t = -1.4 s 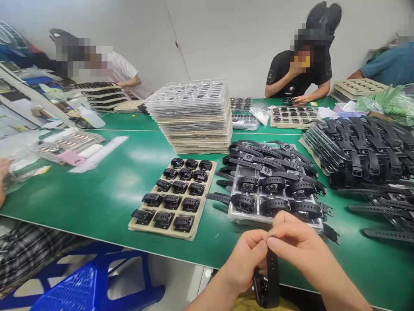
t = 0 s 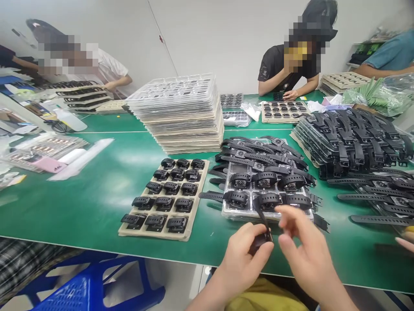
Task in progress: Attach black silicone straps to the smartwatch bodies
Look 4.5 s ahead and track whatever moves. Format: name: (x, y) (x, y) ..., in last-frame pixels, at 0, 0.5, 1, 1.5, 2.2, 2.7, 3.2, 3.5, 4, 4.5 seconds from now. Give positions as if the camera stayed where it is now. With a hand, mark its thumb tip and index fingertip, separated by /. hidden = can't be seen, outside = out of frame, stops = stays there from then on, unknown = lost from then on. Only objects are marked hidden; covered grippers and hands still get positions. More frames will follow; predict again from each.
black smartwatch with silicone strap: (262, 239) (275, 240) (264, 244) (267, 248) (279, 256) (277, 253) (273, 251) (273, 250) (267, 237) (269, 238)
left hand: (272, 243)/(273, 235) (270, 250)/(282, 240) (257, 237)/(263, 241) (252, 249)/(264, 236) (272, 253)/(273, 247) (272, 252)/(272, 241) (268, 249)/(270, 240) (266, 247)/(270, 238) (262, 239)/(259, 226) (266, 238)/(265, 226)
right hand: (274, 225)/(272, 212) (280, 229)/(269, 232) (269, 247)/(258, 224) (262, 255)/(258, 245) (291, 239)/(302, 209) (288, 239)/(278, 238) (283, 238)/(275, 239) (283, 240)/(276, 241) (276, 234)/(268, 231) (278, 236)/(272, 234)

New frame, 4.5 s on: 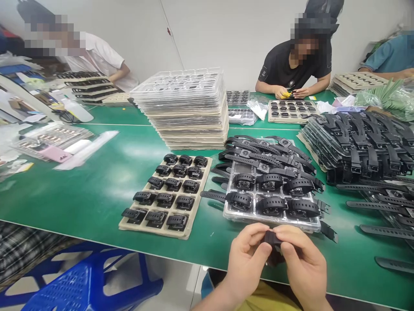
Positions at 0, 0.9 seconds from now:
right hand: (283, 244)/(277, 241) (282, 243)/(273, 233)

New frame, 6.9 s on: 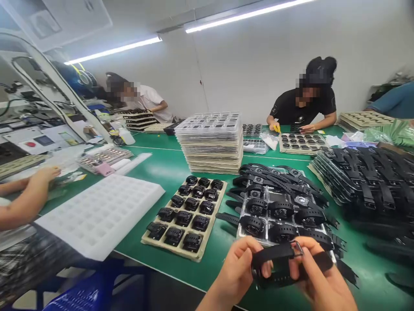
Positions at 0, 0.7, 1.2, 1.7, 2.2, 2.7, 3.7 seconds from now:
black smartwatch with silicone strap: (281, 266) (273, 260) (275, 261) (272, 257) (273, 258) (270, 276) (282, 285)
left hand: (252, 251)/(259, 263) (274, 270)/(270, 244) (287, 271)/(285, 250) (259, 250)/(272, 237) (278, 262)/(283, 242) (276, 263)/(286, 275) (281, 266)/(294, 290)

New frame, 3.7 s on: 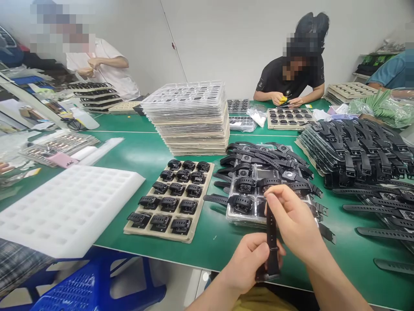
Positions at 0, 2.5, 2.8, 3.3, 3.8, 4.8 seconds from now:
black smartwatch with silicone strap: (270, 259) (278, 246) (278, 248) (280, 250) (284, 254) (285, 254)
right hand: (270, 197)/(267, 200) (274, 247)/(265, 242) (280, 247)/(267, 237) (291, 253)/(282, 227) (301, 245)/(289, 247) (294, 245)/(283, 244)

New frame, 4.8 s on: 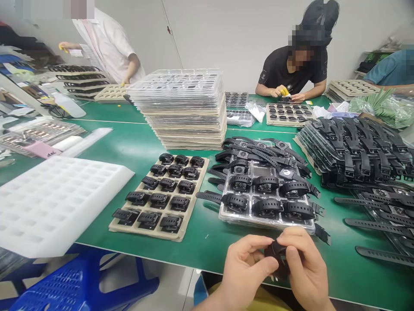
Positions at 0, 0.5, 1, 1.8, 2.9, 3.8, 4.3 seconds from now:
black smartwatch with silicone strap: (279, 258) (277, 256) (276, 251) (272, 251) (268, 247) (282, 259) (288, 274)
left hand: (281, 263)/(273, 247) (276, 255)/(274, 243) (275, 256)/(272, 241) (274, 259)/(271, 244) (268, 248)/(269, 237) (267, 266)/(275, 255) (269, 270)/(272, 268)
right hand: (289, 249)/(277, 247) (287, 250)/(278, 247) (291, 247)/(283, 243) (286, 250)/(275, 246) (278, 245)/(267, 233) (271, 255)/(269, 253) (279, 259)/(279, 265)

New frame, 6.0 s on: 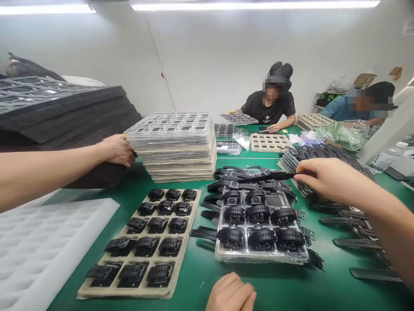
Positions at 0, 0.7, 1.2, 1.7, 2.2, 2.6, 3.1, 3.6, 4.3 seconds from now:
black smartwatch with silicone strap: (275, 176) (284, 287) (291, 304) (282, 295) (283, 287) (272, 283) (273, 285) (271, 276) outside
left hand: (247, 285)/(252, 302) (283, 261)/(295, 288) (271, 279)/(280, 304) (272, 289)/(278, 289) (285, 300)/(281, 282) (257, 268)/(265, 257) (259, 275)/(275, 266) (272, 283)/(276, 263) (275, 290)/outside
right hand: (295, 176)/(299, 180) (305, 257)/(292, 251) (305, 288)/(292, 286) (281, 278)/outside (282, 262)/(294, 297) (286, 295)/(269, 253) (277, 267)/(276, 295) (273, 265)/(259, 273) (282, 230)/(280, 240)

